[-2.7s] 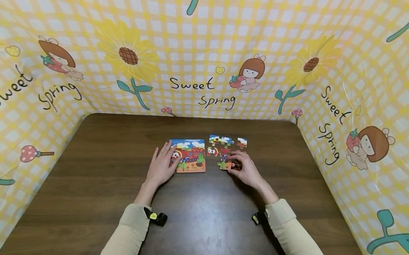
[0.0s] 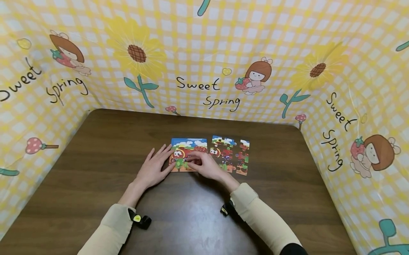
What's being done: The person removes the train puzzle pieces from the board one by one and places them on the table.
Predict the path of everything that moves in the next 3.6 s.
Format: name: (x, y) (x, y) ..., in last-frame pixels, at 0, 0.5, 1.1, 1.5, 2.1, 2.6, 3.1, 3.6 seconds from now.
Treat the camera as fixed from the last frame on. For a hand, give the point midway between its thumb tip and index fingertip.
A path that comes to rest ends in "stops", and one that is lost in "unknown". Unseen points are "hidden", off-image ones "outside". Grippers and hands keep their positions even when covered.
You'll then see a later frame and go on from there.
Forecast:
corner puzzle piece with green cactus: (178, 166) (178, 165) (178, 166) (179, 166) (179, 167) (179, 166) (179, 166) (192, 162)

